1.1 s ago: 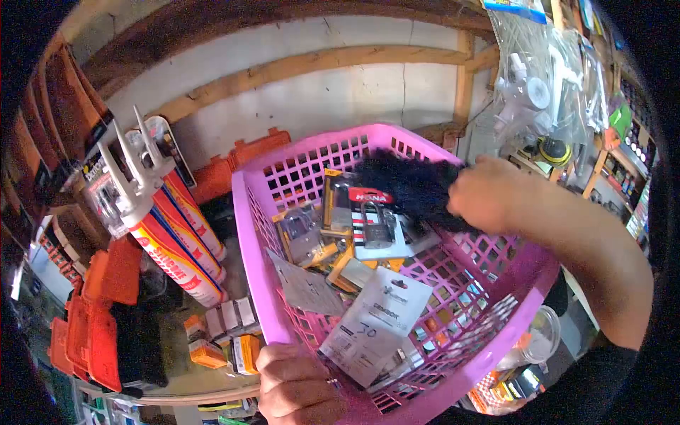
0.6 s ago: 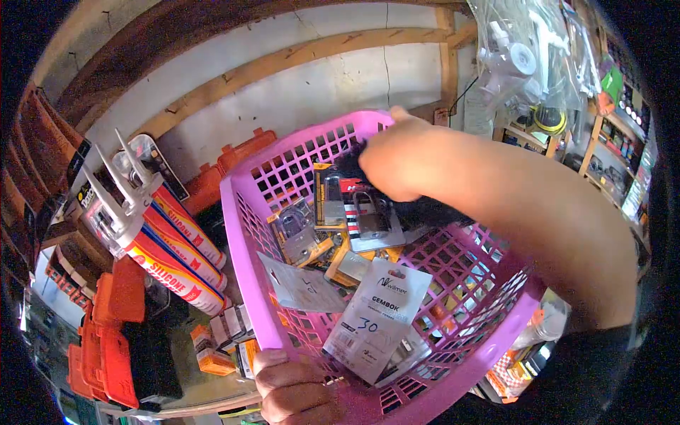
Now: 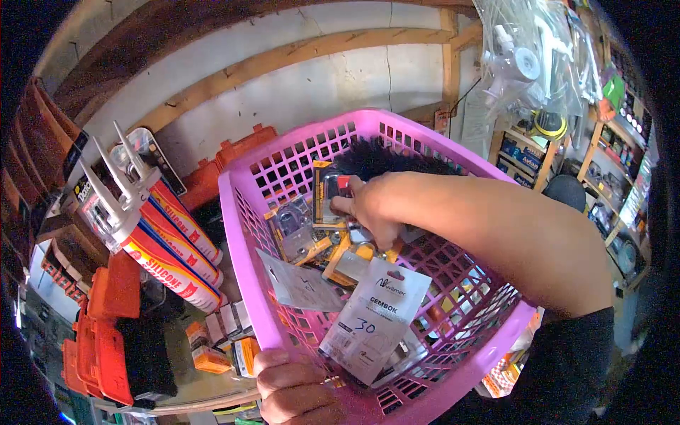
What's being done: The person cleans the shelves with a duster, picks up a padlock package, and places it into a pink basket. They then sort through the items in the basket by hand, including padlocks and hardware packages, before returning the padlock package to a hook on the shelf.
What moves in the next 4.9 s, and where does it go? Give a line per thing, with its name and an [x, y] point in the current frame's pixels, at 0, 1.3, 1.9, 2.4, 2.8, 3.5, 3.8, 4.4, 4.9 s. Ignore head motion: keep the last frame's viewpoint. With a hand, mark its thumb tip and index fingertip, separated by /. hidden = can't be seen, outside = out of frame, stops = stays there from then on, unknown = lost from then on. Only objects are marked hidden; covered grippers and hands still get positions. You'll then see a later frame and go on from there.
black feather duster: [398, 165] [398, 165] [398, 165] [398, 165] [398, 165] [398, 165] [398, 165] [398, 165] [444, 225]
red and white HONA padlock package: [359, 207] [303, 220] [316, 230] [361, 241] [389, 248] [389, 248] [389, 248] [389, 248] hidden
HONA padlock package with gray card back: [300, 284] [300, 284] [290, 284] [302, 255] [306, 232] [300, 289] [306, 291] [306, 291] hidden
left hand: outside/[339, 407] outside/[338, 407] outside/[336, 405] outside/[340, 406] outside/[341, 406] outside/[340, 404] outside/[336, 403] outside/[322, 393] [298, 422]/[308, 382]
right hand: [388, 246]/[338, 206] [340, 241]/[315, 216] [321, 320]/[321, 282] [298, 251]/[310, 251] [308, 215]/[313, 220] [285, 229]/[302, 243] [312, 184]/[327, 186] [439, 132]/[449, 109] [509, 220]/[510, 192]

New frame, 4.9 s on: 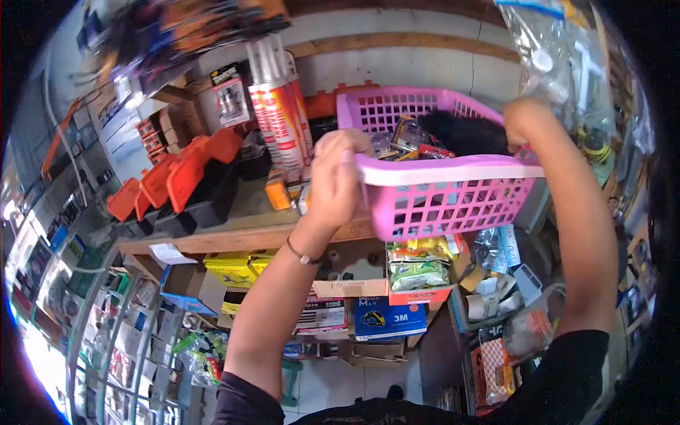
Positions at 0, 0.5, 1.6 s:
black feather duster: [470, 134] [535, 101] [290, 391]
left hand: [352, 153]/[364, 155] outside/[273, 424] outside
right hand: [519, 152]/[523, 138] [561, 261]/[568, 249] [295, 402]/[302, 397]

